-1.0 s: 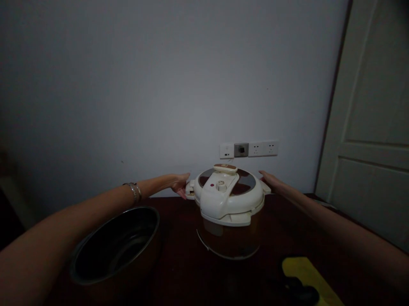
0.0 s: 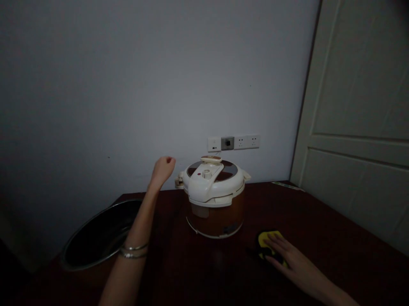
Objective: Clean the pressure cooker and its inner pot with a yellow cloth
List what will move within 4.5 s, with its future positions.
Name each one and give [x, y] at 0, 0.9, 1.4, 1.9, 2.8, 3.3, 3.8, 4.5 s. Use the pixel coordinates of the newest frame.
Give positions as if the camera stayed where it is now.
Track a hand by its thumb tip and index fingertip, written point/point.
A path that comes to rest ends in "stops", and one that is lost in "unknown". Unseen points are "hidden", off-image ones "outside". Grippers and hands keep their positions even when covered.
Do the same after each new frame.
yellow cloth with black trim: [271, 244] [230, 158] [233, 166] [223, 178] [204, 165] [199, 218] [215, 204] [184, 165]
right hand: [268, 259]/[263, 241] [231, 156]/[230, 159] [233, 161]/[231, 162] [224, 181]/[219, 173] [185, 178]/[191, 175] [189, 240]/[184, 230] unknown

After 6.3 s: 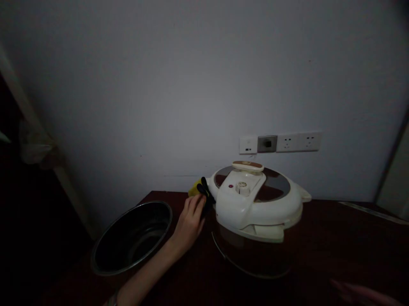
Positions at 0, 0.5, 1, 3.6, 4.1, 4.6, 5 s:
yellow cloth with black trim: [201, 190] [199, 194] [208, 281] [203, 202] [201, 206] [235, 288] outside
left hand: [200, 214]/[207, 197] [193, 216]/[205, 200] [195, 267]/[214, 278] [200, 215]/[206, 201] [200, 217]/[205, 205] [227, 291]/[237, 285] outside/[297, 305]

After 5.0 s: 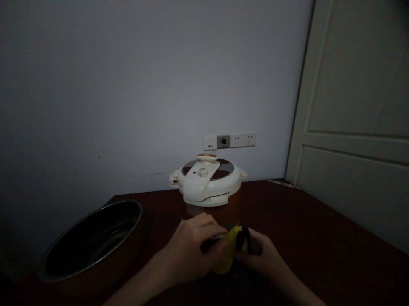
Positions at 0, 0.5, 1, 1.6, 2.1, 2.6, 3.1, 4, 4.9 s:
yellow cloth with black trim: [230, 248] [255, 177] [246, 180] [240, 196] [222, 199] [227, 197] [211, 202] [232, 201] [181, 209]
left hand: [221, 239]/[228, 230] [161, 174]/[163, 173] unknown
right hand: [234, 252]/[231, 233] [253, 176]/[255, 174] [247, 186]/[244, 178] [240, 210]/[235, 193] [224, 214]/[212, 203] [233, 209]/[221, 203] [216, 212]/[207, 207] [235, 204]/[229, 196] [187, 212]/[185, 208]

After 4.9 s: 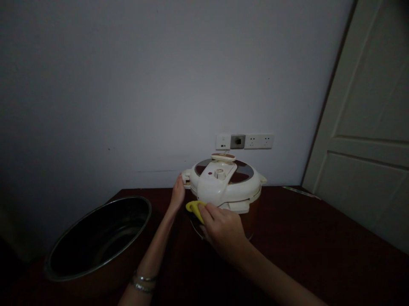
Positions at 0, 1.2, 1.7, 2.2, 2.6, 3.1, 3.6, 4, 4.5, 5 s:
yellow cloth with black trim: [196, 212] [176, 190] [189, 195] [183, 209] [191, 223] [195, 235] [192, 204] [196, 223] [201, 231] [233, 238]
left hand: [180, 175]/[184, 172] [177, 194]/[175, 186] [190, 202]/[189, 190] [182, 207]/[180, 199] [191, 210]/[200, 212] [196, 235]/[196, 231] [195, 212]/[198, 206] [197, 226]/[201, 218] [207, 244]/[208, 220] [254, 275]/[253, 244]
right hand: [203, 217]/[201, 212] [268, 192]/[260, 191] [279, 186]/[268, 188] [278, 188]/[268, 189] [283, 187]/[276, 189] [278, 188]/[270, 190] [273, 190]/[266, 191] [274, 192]/[266, 192] [274, 196]/[265, 196] [280, 204]/[271, 203]

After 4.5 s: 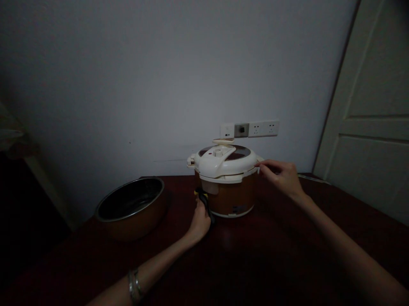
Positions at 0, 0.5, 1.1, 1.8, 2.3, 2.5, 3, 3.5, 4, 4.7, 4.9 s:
yellow cloth with black trim: [203, 202] [231, 209] [229, 210] [227, 210] [227, 204] [226, 203] [230, 206] [231, 199] [215, 208] [197, 188] [206, 203]
left hand: [208, 212]/[209, 194] [248, 236]/[248, 213] unknown
right hand: [262, 166]/[255, 168] [269, 175]/[263, 176] [282, 194]/[279, 196] [267, 201]/[262, 201] [244, 225]/[235, 206] [239, 219]/[234, 206] [247, 210]/[234, 203] [227, 212]/[224, 204] [213, 217]/[209, 212] [190, 201]/[191, 194] [202, 214]/[201, 208]

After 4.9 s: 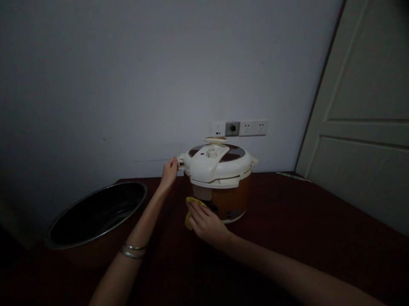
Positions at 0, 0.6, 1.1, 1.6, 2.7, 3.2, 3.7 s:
yellow cloth with black trim: [197, 210] [230, 218] [198, 213] [245, 204] [253, 189] [235, 194] [221, 212]
right hand: [192, 223]/[191, 216] [232, 229]/[229, 229] [198, 225]/[197, 223] [251, 208]/[245, 202] [250, 194]/[248, 183] [236, 206]/[233, 197] [225, 221]/[213, 219]

